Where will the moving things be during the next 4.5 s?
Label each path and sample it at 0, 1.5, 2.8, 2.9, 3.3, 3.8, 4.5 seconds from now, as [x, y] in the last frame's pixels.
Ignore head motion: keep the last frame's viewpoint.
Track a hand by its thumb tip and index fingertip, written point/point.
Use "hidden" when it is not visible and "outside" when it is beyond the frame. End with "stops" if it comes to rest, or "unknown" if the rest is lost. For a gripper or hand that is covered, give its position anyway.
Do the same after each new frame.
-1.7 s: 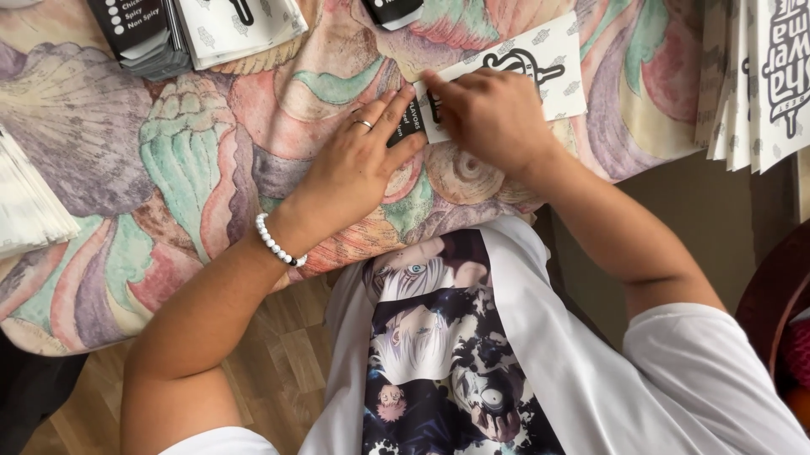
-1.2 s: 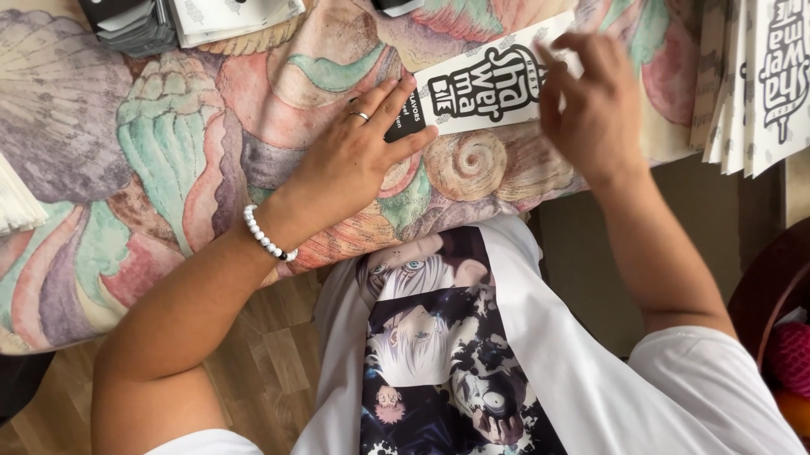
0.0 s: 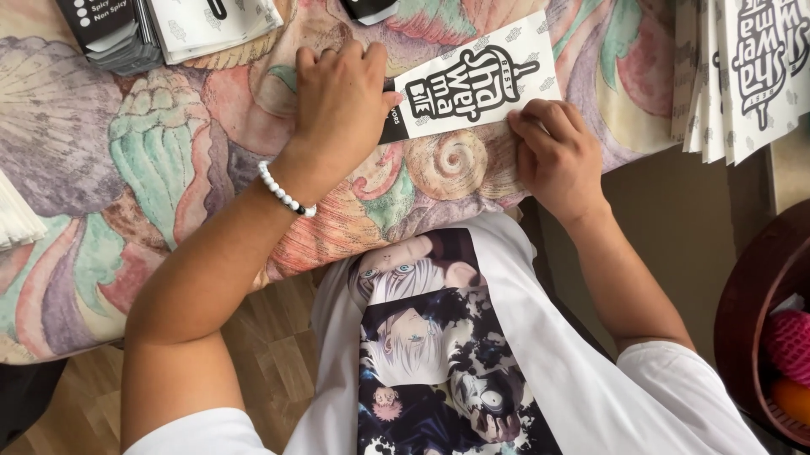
printed shawarma paper wrapper: [456, 86] [774, 21] [749, 26] stops
left hand: [403, 100]/[378, 78] outside outside outside outside outside outside
right hand: [522, 122]/[511, 120] outside outside outside outside outside outside

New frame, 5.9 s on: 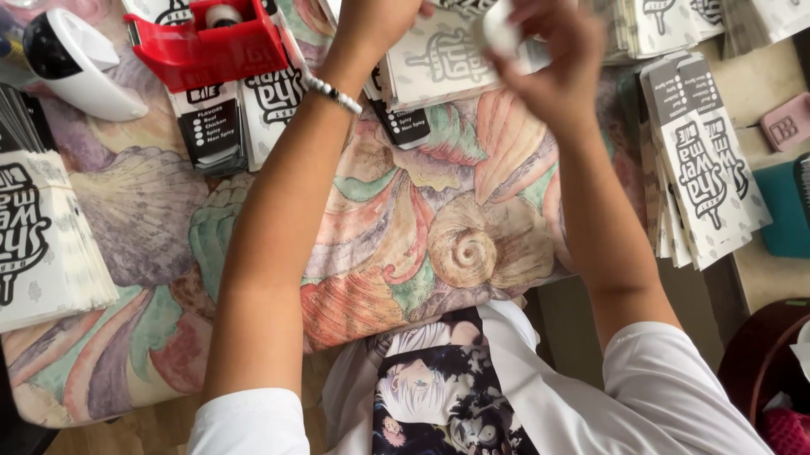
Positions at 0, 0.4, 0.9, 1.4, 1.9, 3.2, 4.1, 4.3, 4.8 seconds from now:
printed shawarma paper wrapper: hidden [482, 38] [453, 108] [448, 101] [446, 139] [443, 136] [444, 211] [448, 245] [442, 243]
small white bottle: [501, 28] [474, 28] [474, 28] [474, 28] [474, 28] [474, 28] [474, 28] hidden hidden
right hand: [465, 62]/[484, 41] [467, 73]/[497, 33] [518, 119]/[518, 104] [513, 126]/[522, 114] [516, 132]/[519, 103] [495, 122]/[512, 88] [485, 148]/[491, 147] [436, 178]/[433, 176] [424, 179]/[420, 175]

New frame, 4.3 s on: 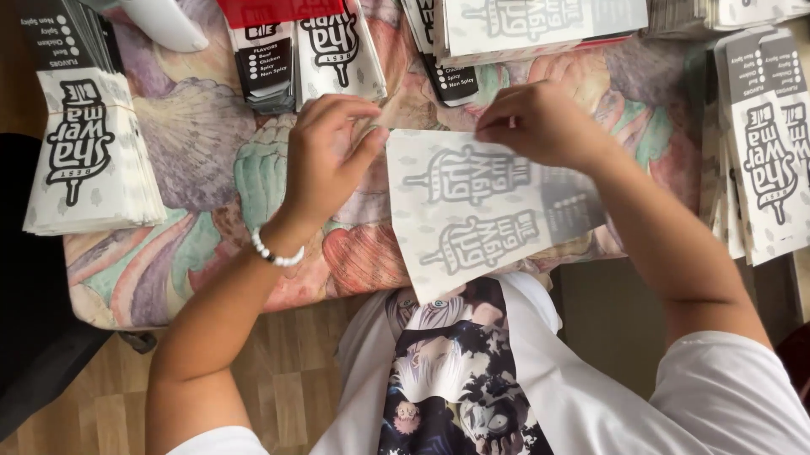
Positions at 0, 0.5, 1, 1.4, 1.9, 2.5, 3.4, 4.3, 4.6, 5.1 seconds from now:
left hand: [381, 131]/[379, 116] [407, 139]/[415, 133] [405, 140]/[405, 136] [397, 141]/[405, 141] [415, 142]/[399, 152] [408, 146]/[392, 155] [416, 171]/[429, 142] [412, 171]/[426, 141] [410, 168]/[435, 139] [406, 171]/[442, 142]
right hand: [483, 134]/[480, 133] [469, 139]/[465, 135] [475, 142]/[471, 140] [481, 146]/[475, 147] [482, 149]/[450, 143] [482, 141]/[431, 140] [519, 141]/[487, 147] [571, 147]/[522, 147] [566, 150]/[509, 147] [550, 158]/[488, 143]

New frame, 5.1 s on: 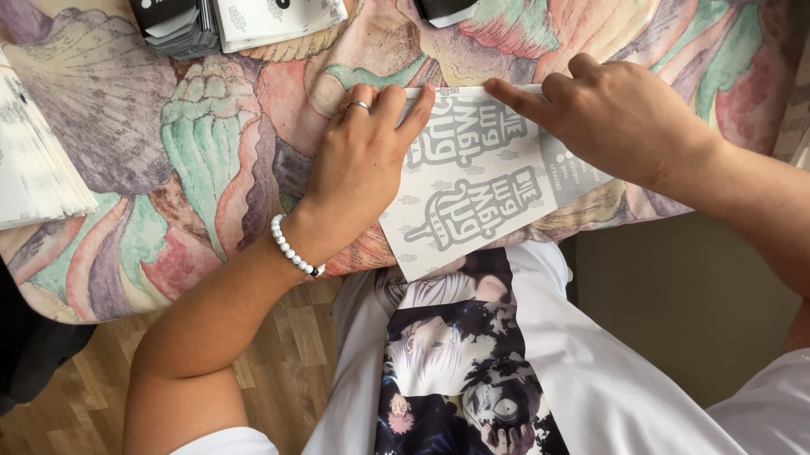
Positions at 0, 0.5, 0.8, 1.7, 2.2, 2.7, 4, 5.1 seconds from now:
printed shawarma paper wrapper: [494, 171] [495, 169] [496, 168] [490, 173] [487, 171] [489, 171] [626, 111] [540, 110]
left hand: [382, 131]/[428, 89] [382, 123]/[445, 82] [397, 130]/[446, 81] [380, 112]/[418, 83] [401, 109]/[419, 88] [393, 117]/[427, 93] [536, 97]/[521, 85] [431, 110]/[410, 47]
right hand: [578, 99]/[493, 81] [574, 95]/[539, 83] [630, 88]/[615, 86] [576, 114]/[566, 83] [470, 120]/[459, 98] [511, 125]/[490, 102] [750, 114]/outside [563, 48]/[559, 15]

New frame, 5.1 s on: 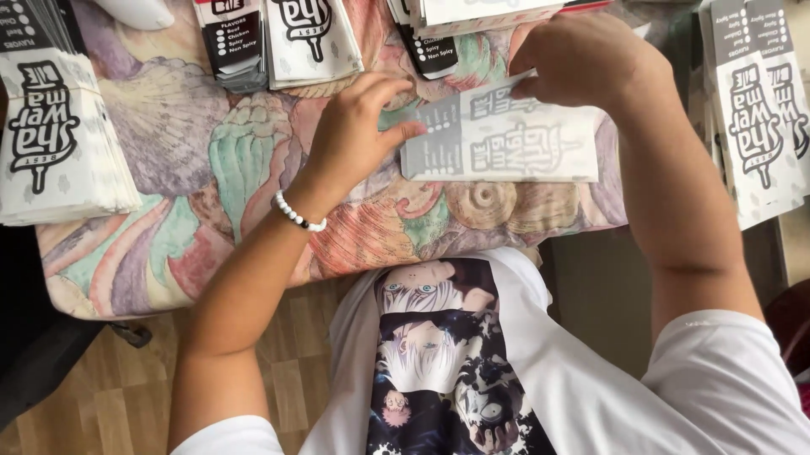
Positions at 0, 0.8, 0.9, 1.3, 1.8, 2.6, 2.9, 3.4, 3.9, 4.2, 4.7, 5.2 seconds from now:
printed shawarma paper wrapper: [504, 133] [500, 114] [500, 117] [510, 137] [509, 134] [503, 131] [509, 132] [509, 132] [508, 133] [510, 133] [509, 133] [502, 136]
left hand: [424, 129]/[408, 85] [407, 103]/[413, 92] [410, 105]/[417, 96] [420, 169]/[429, 166] stops
right hand: [516, 91]/[511, 73] [480, 165]/[466, 172] [471, 186]/[458, 176] [468, 188]/[459, 177] [460, 167]/[460, 168] [494, 164]/[493, 164] [519, 166]/[518, 164] [529, 162]/[525, 162] [539, 164]/[534, 163] [540, 161]/[534, 162] [446, 141]/[439, 125] [594, 86]/[589, 108]

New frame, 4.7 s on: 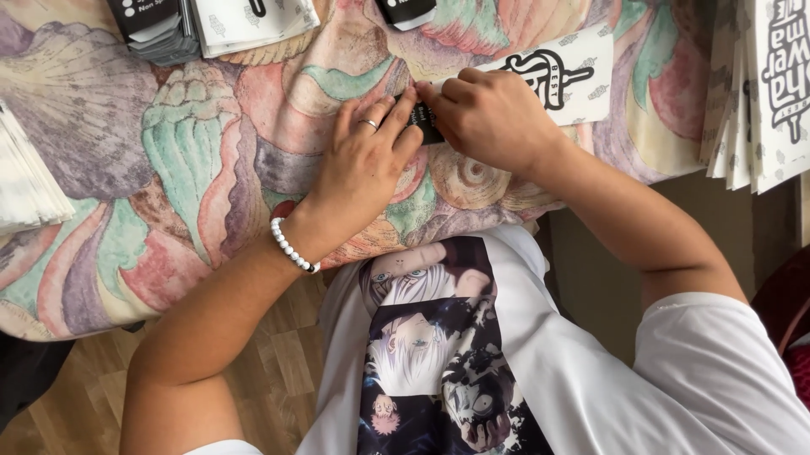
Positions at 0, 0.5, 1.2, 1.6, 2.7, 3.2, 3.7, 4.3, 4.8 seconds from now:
printed shawarma paper wrapper: [506, 94] [497, 96] [498, 91] [503, 89] [503, 90] [515, 77] [602, 119] [778, 34] [809, 32]
left hand: [405, 145]/[408, 140] [401, 143]/[410, 141] [393, 150]/[447, 130] [417, 139]/[436, 125] [439, 91]/[428, 68] [461, 55]/[441, 78] [512, 96]/[504, 86] outside outside
right hand: [431, 107]/[422, 88] [607, 24]/[599, 53] [578, 125]/[548, 119] [590, 125]/[581, 121] [583, 45]/[567, 25] [547, 57]/[550, 68] [544, 105]/[589, 81] outside outside

